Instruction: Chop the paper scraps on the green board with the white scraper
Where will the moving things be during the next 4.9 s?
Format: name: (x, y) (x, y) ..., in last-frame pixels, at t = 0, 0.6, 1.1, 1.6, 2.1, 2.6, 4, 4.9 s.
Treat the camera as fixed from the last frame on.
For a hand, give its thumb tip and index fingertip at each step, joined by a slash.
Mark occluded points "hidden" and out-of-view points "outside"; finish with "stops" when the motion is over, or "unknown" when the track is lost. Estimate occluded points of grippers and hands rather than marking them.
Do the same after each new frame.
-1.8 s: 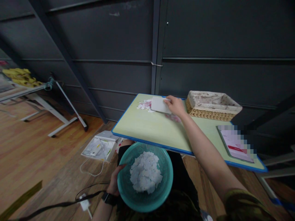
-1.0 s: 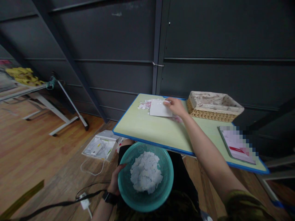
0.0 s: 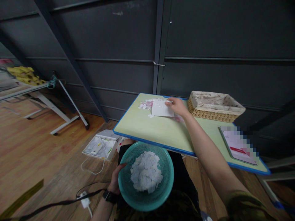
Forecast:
white plastic scraper: (162, 108) (163, 107) (162, 108) (163, 109) (163, 110) (163, 113) (153, 120) (153, 121)
small bunch of white paper scraps: (151, 116) (153, 116) (153, 118) (153, 119) (153, 121) (153, 125) (153, 130) (152, 132)
right hand: (166, 103)/(164, 102) (167, 102)/(165, 101) (166, 103)/(164, 103) (168, 103)/(166, 102) (167, 103)/(165, 103) (165, 106)/(164, 106) (156, 116)/(160, 114) (156, 119)/(159, 116)

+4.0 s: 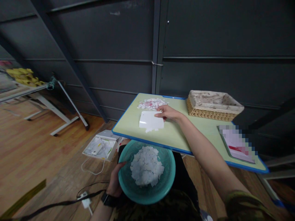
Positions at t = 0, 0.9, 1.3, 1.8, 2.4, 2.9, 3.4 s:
white plastic scraper: (151, 120) (152, 121) (150, 127) (148, 111) (160, 112) (151, 127) (151, 122)
small bunch of white paper scraps: (152, 130) (151, 132) (147, 138) hidden hidden hidden hidden
left hand: (128, 163)/(131, 161) (129, 162)/(132, 158) (128, 159)/(131, 155) (128, 158)/(131, 152) stops
right hand: (155, 116)/(158, 114) (155, 119)/(158, 116) (155, 126)/(157, 121) (154, 109)/(157, 109) (164, 110)/(166, 109) (155, 126)/(156, 123) (153, 114)/(155, 115)

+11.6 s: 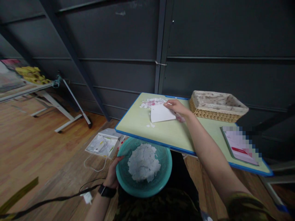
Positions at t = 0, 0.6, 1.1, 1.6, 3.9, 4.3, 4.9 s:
white plastic scraper: (162, 113) (155, 115) (144, 132) (161, 107) (162, 108) (162, 109) (164, 111)
left hand: (127, 157)/(130, 151) (128, 156)/(130, 149) (128, 157)/(131, 153) (129, 160)/(130, 159) unknown
right hand: (163, 105)/(166, 108) (158, 113)/(162, 112) (147, 125)/(151, 123) (165, 101)/(165, 100) stops

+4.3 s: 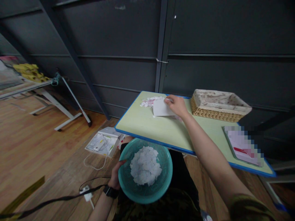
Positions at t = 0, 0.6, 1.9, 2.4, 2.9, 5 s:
white plastic scraper: (163, 108) (165, 110) (167, 108) (166, 109) (164, 112) (173, 123)
right hand: (166, 100)/(164, 100) (167, 101)/(165, 100) (169, 100)/(167, 99) (168, 100)/(166, 100) (166, 103)/(164, 103) (162, 113)/(162, 116)

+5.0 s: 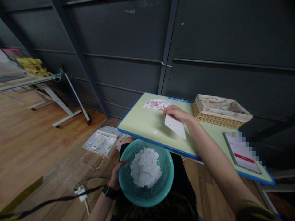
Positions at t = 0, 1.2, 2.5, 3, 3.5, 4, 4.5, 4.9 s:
white plastic scraper: (175, 126) (175, 141) (184, 139) (187, 141) (178, 140) (177, 138) (180, 140) (180, 140)
right hand: (165, 115)/(165, 119) (158, 126)/(154, 128) (167, 124)/(168, 126) (171, 127)/(168, 129) (162, 125)/(161, 124) (166, 121)/(162, 123) (165, 123)/(160, 125) (165, 126)/(162, 127)

